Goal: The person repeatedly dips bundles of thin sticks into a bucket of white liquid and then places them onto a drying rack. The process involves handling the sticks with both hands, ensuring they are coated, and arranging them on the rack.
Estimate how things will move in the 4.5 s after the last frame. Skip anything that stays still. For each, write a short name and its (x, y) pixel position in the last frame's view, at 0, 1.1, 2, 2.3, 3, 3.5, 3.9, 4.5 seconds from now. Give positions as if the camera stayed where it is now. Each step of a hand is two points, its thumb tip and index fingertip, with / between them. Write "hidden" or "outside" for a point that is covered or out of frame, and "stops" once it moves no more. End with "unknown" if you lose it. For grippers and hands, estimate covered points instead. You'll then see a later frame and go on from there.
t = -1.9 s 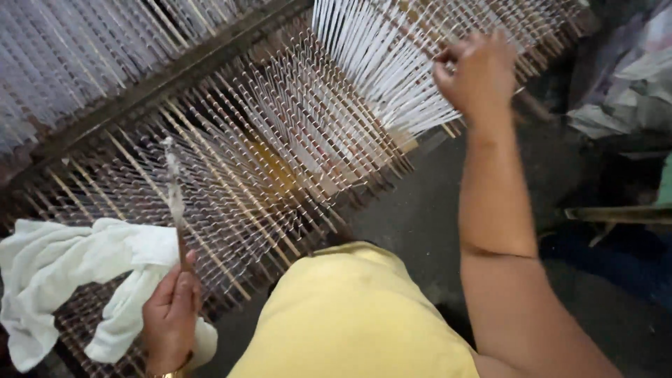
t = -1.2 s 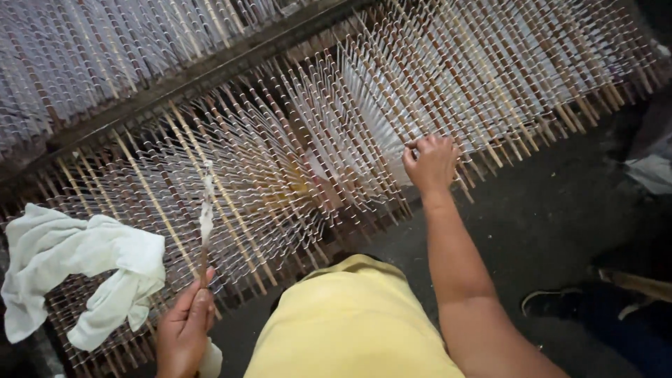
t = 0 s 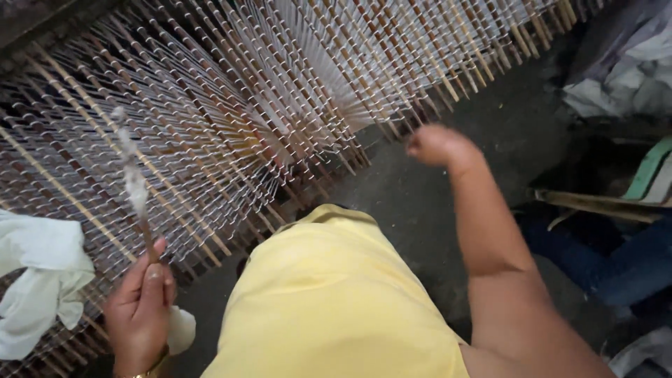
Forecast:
wax-coated wooden stick: (141, 210) (144, 235) (136, 255) (130, 256) (119, 260) (21, 293) outside (248, 345)
bundle of rods with hanging white wicks: (302, 76) (302, 76) (312, 68) (312, 66) (304, 59) (292, 46) (304, 24) (415, 377)
left hand: (155, 267)/(160, 244) (159, 298)/(157, 269) (155, 311)/(152, 283) (151, 314)/(146, 285) (135, 321)/(134, 291) (40, 355)/(38, 324) outside (172, 360)/(198, 334)
right hand: (409, 151)/(408, 151) (349, 135)/(341, 134) (324, 128)/(327, 120) (331, 122)/(317, 110) (318, 119)/(330, 107) (315, 113)/(326, 110) (355, 115)/(366, 110) outside

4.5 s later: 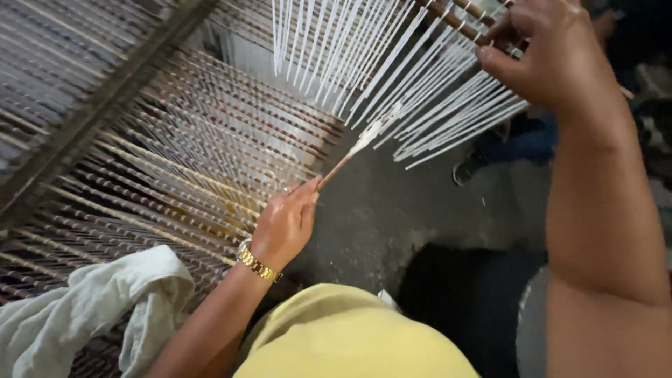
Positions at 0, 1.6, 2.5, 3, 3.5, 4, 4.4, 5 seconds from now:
wax-coated wooden stick: (355, 150) (305, 373) outside outside (495, 359) outside outside outside
bundle of rods with hanging white wicks: (441, 21) outside outside outside outside outside (601, 339) (569, 338)
left hand: (312, 200)/(318, 178) outside outside outside outside/(491, 369) outside outside outside

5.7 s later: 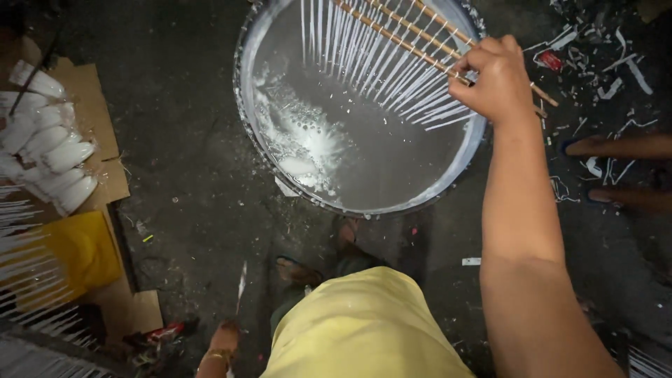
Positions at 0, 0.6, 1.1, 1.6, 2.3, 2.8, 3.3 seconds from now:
wax-coated wooden stick: (242, 290) (239, 278) (257, 294) (246, 312) (249, 288) (239, 283) (248, 280)
bundle of rods with hanging white wicks: (404, 29) (405, 33) (358, 86) (359, 87) (415, 39) (453, 22) (366, 76)
left hand: (238, 330)/(238, 327) (236, 327)/(234, 328) (247, 340)/(254, 320) (242, 358)/(246, 336) (241, 337)/(242, 325) (233, 325)/(240, 315) (244, 332)/(242, 323)
right hand: (457, 76)/(460, 71) (450, 92)/(455, 84) (399, 134)/(404, 129) (399, 133)/(402, 124) (463, 90)/(467, 81) (498, 73)/(511, 62) (417, 131)/(420, 128)

